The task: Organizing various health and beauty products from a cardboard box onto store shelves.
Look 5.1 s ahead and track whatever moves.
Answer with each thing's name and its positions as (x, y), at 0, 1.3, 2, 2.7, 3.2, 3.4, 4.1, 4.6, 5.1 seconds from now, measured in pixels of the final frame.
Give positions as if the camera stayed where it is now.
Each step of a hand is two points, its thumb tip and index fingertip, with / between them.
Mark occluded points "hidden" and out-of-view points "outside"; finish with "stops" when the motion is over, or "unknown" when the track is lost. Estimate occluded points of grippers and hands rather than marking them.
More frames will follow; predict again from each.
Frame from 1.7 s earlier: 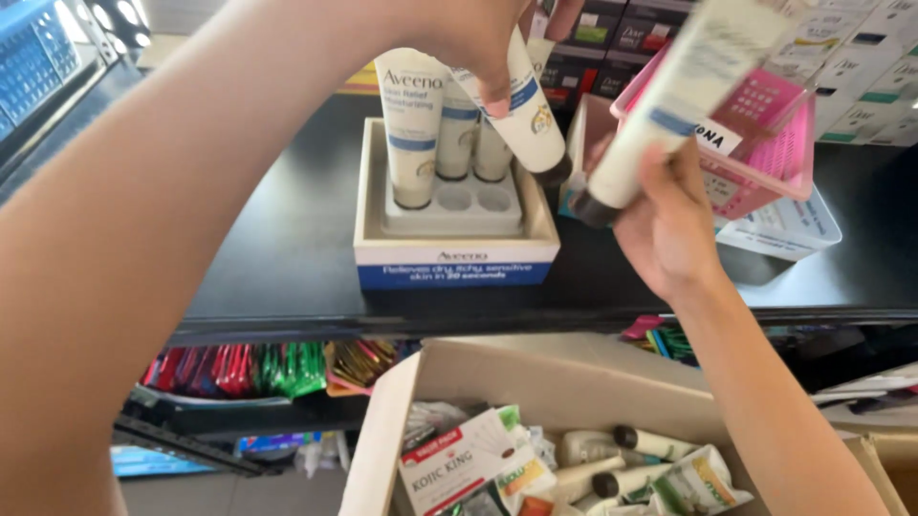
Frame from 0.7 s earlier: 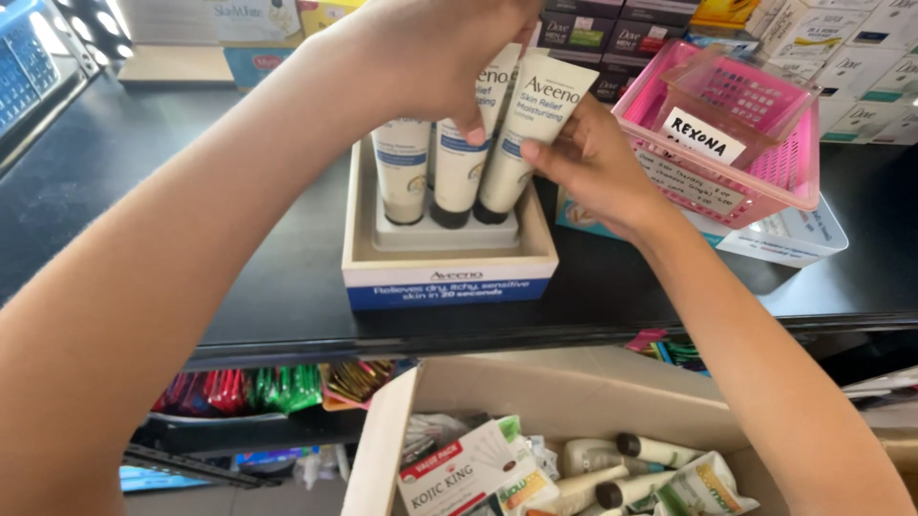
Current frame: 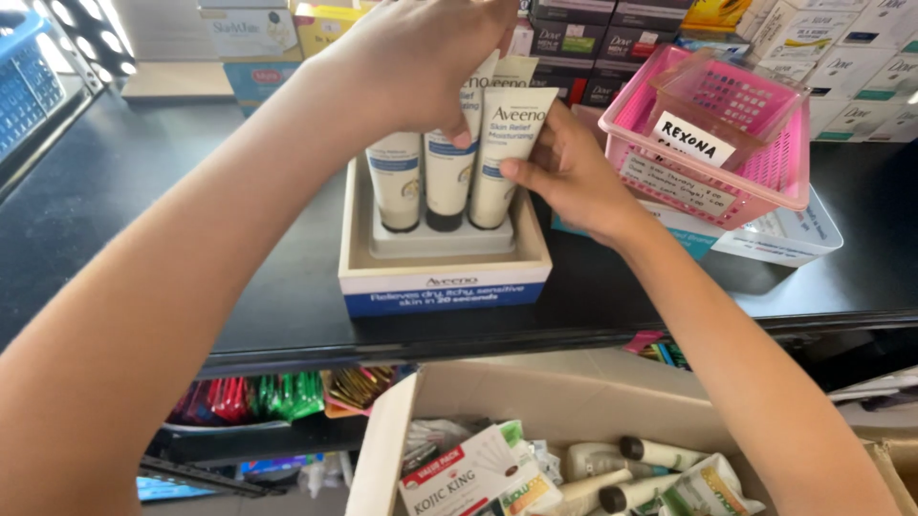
Aveeno Daily Moisturising tube with green band: (641, 492) (641, 492) (633, 472) (628, 456) (655, 373) (583, 291) (453, 143) (449, 161) (449, 158)
Aveeno Daily Moisturising tube with green band: (667, 456) (667, 456) (665, 440) (674, 446) (639, 434) (669, 427) (590, 136) (515, 159) (513, 154)
right hand: (500, 166)/(503, 112) (558, 206)/(559, 179) (686, 471)/(668, 452) (691, 442)/(679, 419) (670, 444)/(661, 413) (706, 445)/(678, 393) (604, 123)/(616, 73) (511, 152)/(518, 112) (513, 187)/(508, 143)

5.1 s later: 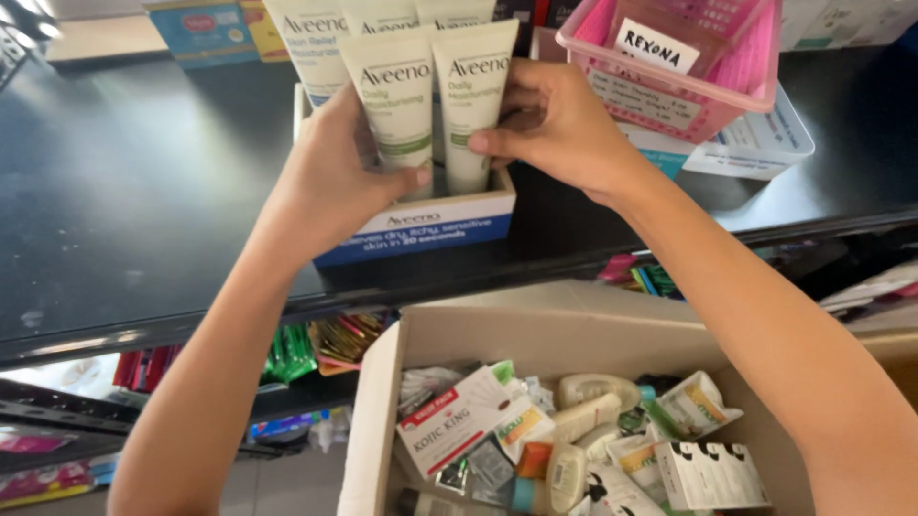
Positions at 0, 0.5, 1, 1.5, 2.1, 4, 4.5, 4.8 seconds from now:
Aveeno Daily Moisturising tube with green band: (470, 109) hidden hidden hidden hidden (477, 127) stops
Aveeno Daily Moisturising tube with green band: (445, 507) (445, 507) (445, 507) (445, 507) hidden (345, 144) (355, 129) (356, 136)
small cream bottle with teal cap: (565, 479) (565, 479) (565, 479) (515, 496) (502, 501) stops
left hand: (423, 175)/(404, 99) (475, 294)/(455, 254) (590, 450)/(587, 440) (538, 513)/(542, 489) outside/(494, 504) (317, 113)/(306, 114) (357, 137)/(343, 88) (360, 145)/(340, 90)
right hand: (474, 145)/(467, 98) (621, 335)/(611, 312) (644, 437)/(640, 428) (640, 434)/(641, 430) (638, 424)/(638, 409) (488, 178)/(488, 168) (497, 209)/(499, 185) (497, 213)/(499, 189)

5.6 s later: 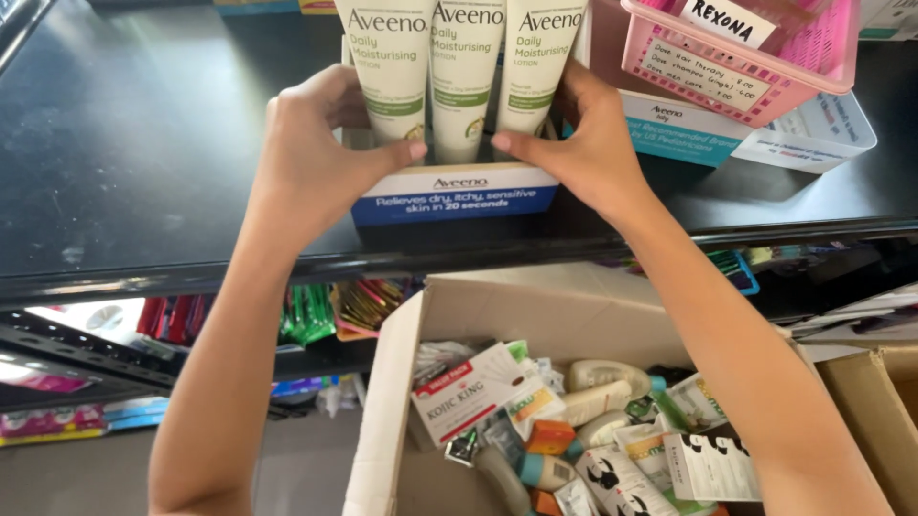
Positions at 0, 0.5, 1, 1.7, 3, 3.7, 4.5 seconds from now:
Aveeno Daily Moisturising tube with green band: (535, 75) (534, 77) outside stops
Aveeno Daily Moisturising tube with green band: (392, 79) (388, 82) outside stops
white and blue Aveeno display box: (459, 163) (459, 163) (437, 175) (446, 167) (80, 130) (34, 68) (38, 52)
left hand: (415, 143)/(393, 85) (413, 157)/(378, 77) (412, 212)/(308, 77) (399, 211)/(304, 94) (63, 193)/(11, 98) (15, 119)/outside (21, 98)/outside
right hand: (499, 142)/(513, 74) (499, 145)/(511, 88) (516, 203)/(538, 88) (498, 216)/(512, 117) (206, 188)/(204, 74) (144, 122)/(158, 35) (139, 102)/(165, 40)

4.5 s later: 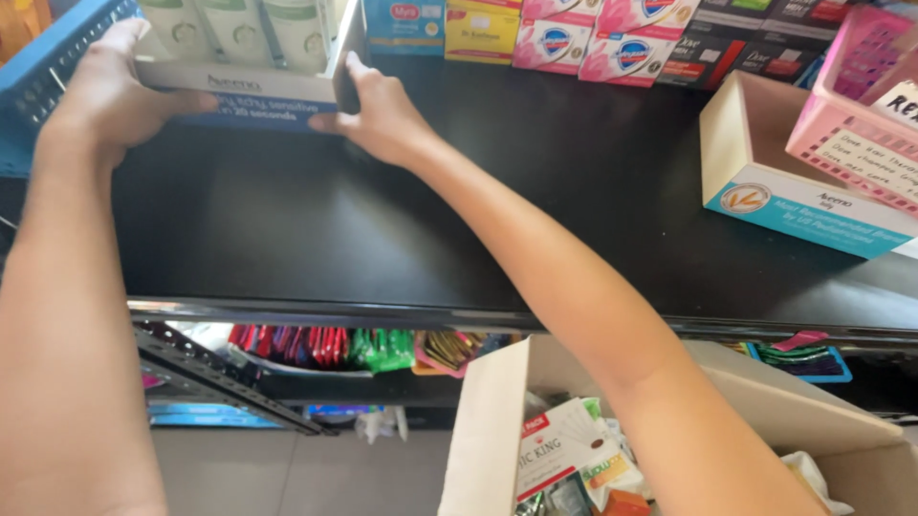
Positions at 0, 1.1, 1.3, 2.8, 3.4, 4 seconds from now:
white and blue Aveeno display box: (241, 75) (239, 65) (240, 67) (328, 80) hidden hidden
left hand: (211, 111)/(175, 36) (206, 104)/(150, 19) (204, 108)/(149, 20) (348, 144)/(351, 155) outside unknown
right hand: (309, 124)/(337, 69) (319, 117)/(343, 56) (317, 117)/(342, 61) (784, 314)/(786, 315) (841, 454)/(839, 445) (844, 461)/(842, 454)

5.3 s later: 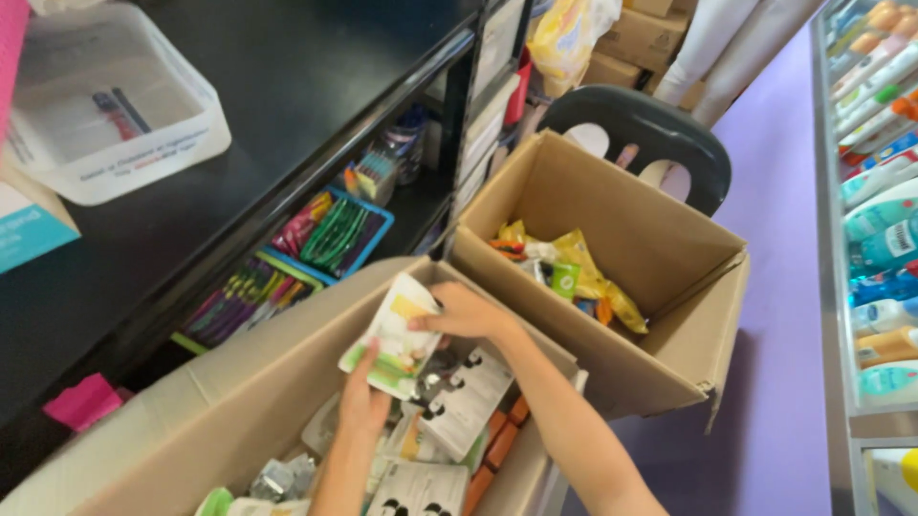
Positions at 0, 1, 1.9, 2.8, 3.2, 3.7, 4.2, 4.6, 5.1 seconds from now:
white, green and orange pouch: (394, 337) (358, 430) (385, 367) (400, 343) stops
Kojie San soap trio pack: (466, 401) (466, 401) (466, 401) (455, 374) (374, 365) (391, 367) (327, 390) (302, 407) (304, 409)
Kojie San soap twin pack: (419, 492) (419, 492) (419, 492) (419, 492) (419, 492) (419, 492) (419, 492) (403, 487) (379, 417)
left hand: (390, 352)/(393, 340) (330, 389)/(314, 407) (371, 364)/(375, 355) (462, 415)/(443, 339) (386, 396)/(386, 331) (378, 418)/(352, 351) (322, 399)/(319, 371) (309, 408)/(294, 371) (312, 409)/(292, 362)
right hand: (412, 330)/(422, 320) (600, 226)/(606, 227) (563, 247)/(569, 238) (549, 241)/(554, 229) (529, 221)/(524, 214) (489, 256)/(485, 257) (445, 396)/(423, 382) outside/(377, 462) (371, 397)/(379, 383)

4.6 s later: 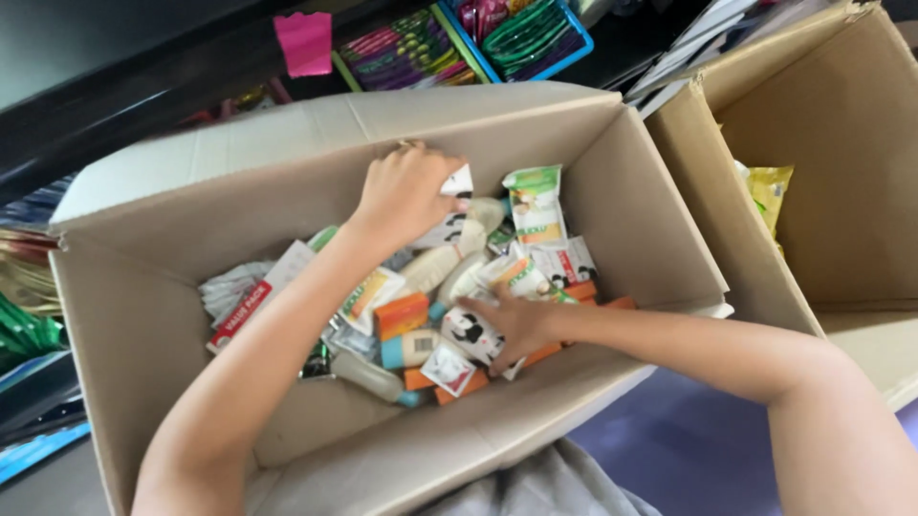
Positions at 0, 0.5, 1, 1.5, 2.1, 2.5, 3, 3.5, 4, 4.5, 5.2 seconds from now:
Kojie San soap trio pack: (448, 205) (445, 210) (468, 221) (472, 220) hidden outside outside outside outside outside hidden
Kojie San soap twin pack: (478, 334) (486, 264) (471, 296) (475, 294) (526, 141) outside outside outside outside outside outside
left hand: (460, 207)/(464, 165) (458, 211)/(465, 155) (479, 228)/(470, 195) (472, 235)/(463, 214) unknown
right hand: (498, 379)/(462, 301) (495, 241)/(496, 237) (489, 303)/(471, 269) (499, 300)/(475, 262) (593, 184)/(613, 30) unknown

